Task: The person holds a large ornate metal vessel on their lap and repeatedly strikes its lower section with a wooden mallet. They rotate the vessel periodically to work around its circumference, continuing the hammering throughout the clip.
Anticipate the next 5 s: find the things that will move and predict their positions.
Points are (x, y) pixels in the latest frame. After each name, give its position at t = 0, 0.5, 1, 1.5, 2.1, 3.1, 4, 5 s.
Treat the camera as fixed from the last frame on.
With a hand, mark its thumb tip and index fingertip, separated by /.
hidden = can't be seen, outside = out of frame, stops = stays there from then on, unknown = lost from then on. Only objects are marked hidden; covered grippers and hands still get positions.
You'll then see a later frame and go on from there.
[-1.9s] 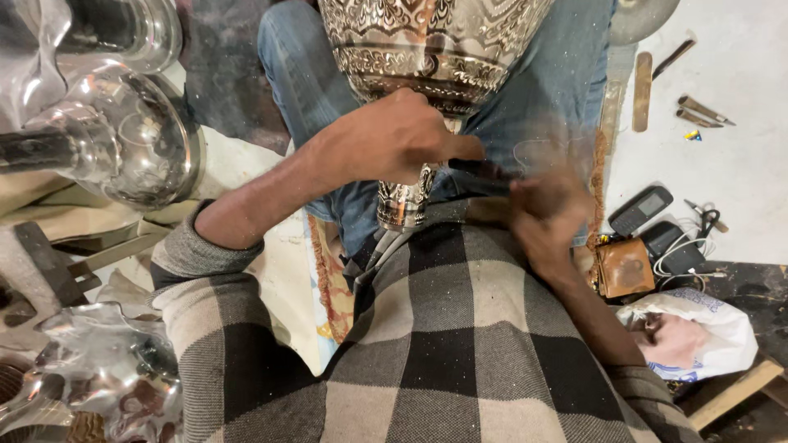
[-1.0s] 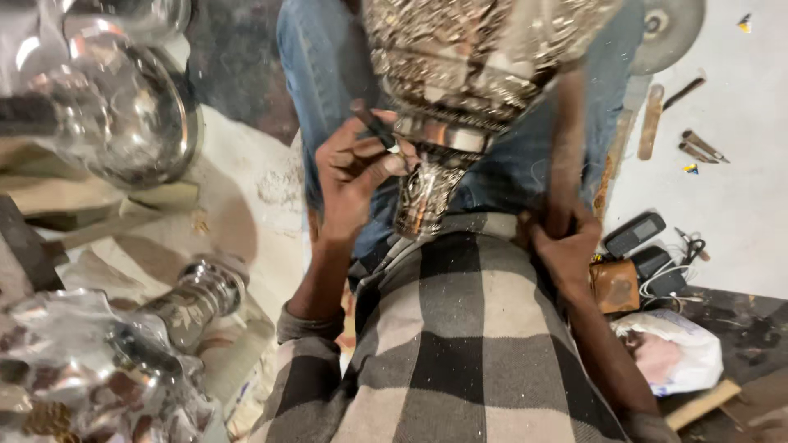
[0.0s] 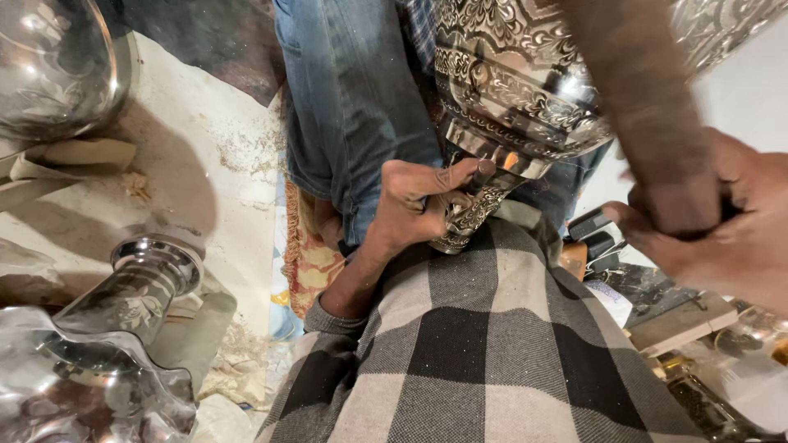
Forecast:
large engraved metal vase: (542, 80) (590, 67) (565, 70) (565, 66) (568, 71) (589, 61) (530, 90) (569, 64)
wooden mallet stick: (643, 105) (550, 104) (514, 136) (510, 130) (513, 133) (548, 105) (611, 100) (604, 135)
small dark metal chisel: (480, 175) (490, 175) hidden hidden hidden (470, 154) (496, 152) (510, 177)
left hand: (444, 187)/(476, 160) (442, 197)/(479, 165) (445, 197)/(484, 164) (452, 197)/(488, 164) (454, 196)/(490, 163) (459, 187)/(473, 142) (476, 160)/(514, 131) (488, 170)/(528, 149)
right hand: (620, 224)/(639, 183) (637, 222)/(638, 182) (645, 232)/(645, 191) (638, 224)/(640, 178) (646, 220)/(650, 172) (610, 216)/(618, 188) (610, 217)/(630, 184) (720, 222)/(719, 182)

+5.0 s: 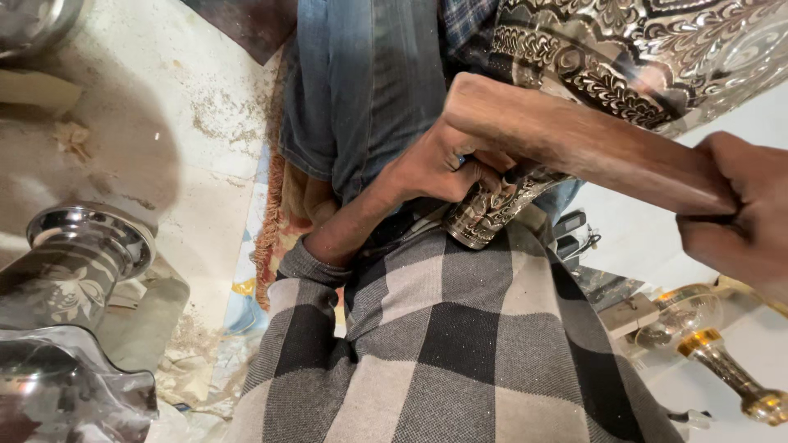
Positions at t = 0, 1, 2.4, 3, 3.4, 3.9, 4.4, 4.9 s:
large engraved metal vase: (585, 71) (598, 66) (593, 66) (592, 66) (593, 55) (590, 40) (545, 120) (547, 122)
wooden mallet stick: (589, 145) (594, 149) (594, 178) (565, 158) (562, 116) (569, 93) (524, 43) (517, 54)
small dark metal chisel: (511, 176) (501, 170) hidden hidden (465, 139) stops
left hand: (487, 167)/(536, 150) (464, 165)/(509, 163) (455, 167)/(507, 155) (459, 159)/(493, 155) (472, 162)/(475, 122) (462, 160)/(472, 130) (465, 165)/(470, 134) (469, 150)/(482, 132)
right hand: (681, 234)/(683, 199) (671, 231)/(674, 209) (656, 242)/(667, 211) (657, 244)/(662, 212) (627, 219)/(632, 147) (686, 171)/(627, 70) (647, 140)/(586, 25) (637, 128)/(580, 29)

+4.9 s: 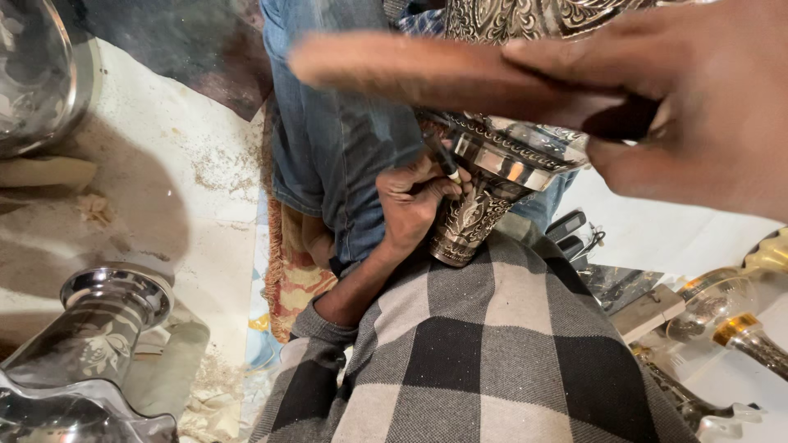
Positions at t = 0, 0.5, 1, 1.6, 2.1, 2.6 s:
large engraved metal vase: (523, 133) (541, 58) (520, 132) (519, 134) (538, 56) (522, 137)
wooden mallet stick: (474, 81) (480, 120) (441, 66) (440, 67) (483, 116) (478, 81)
right hand: (600, 133)/(527, 52) (616, 138)/(525, 97) (612, 134)/(519, 71) (595, 140)/(505, 70) (608, 147)/(512, 80) (612, 148)/(534, 60)

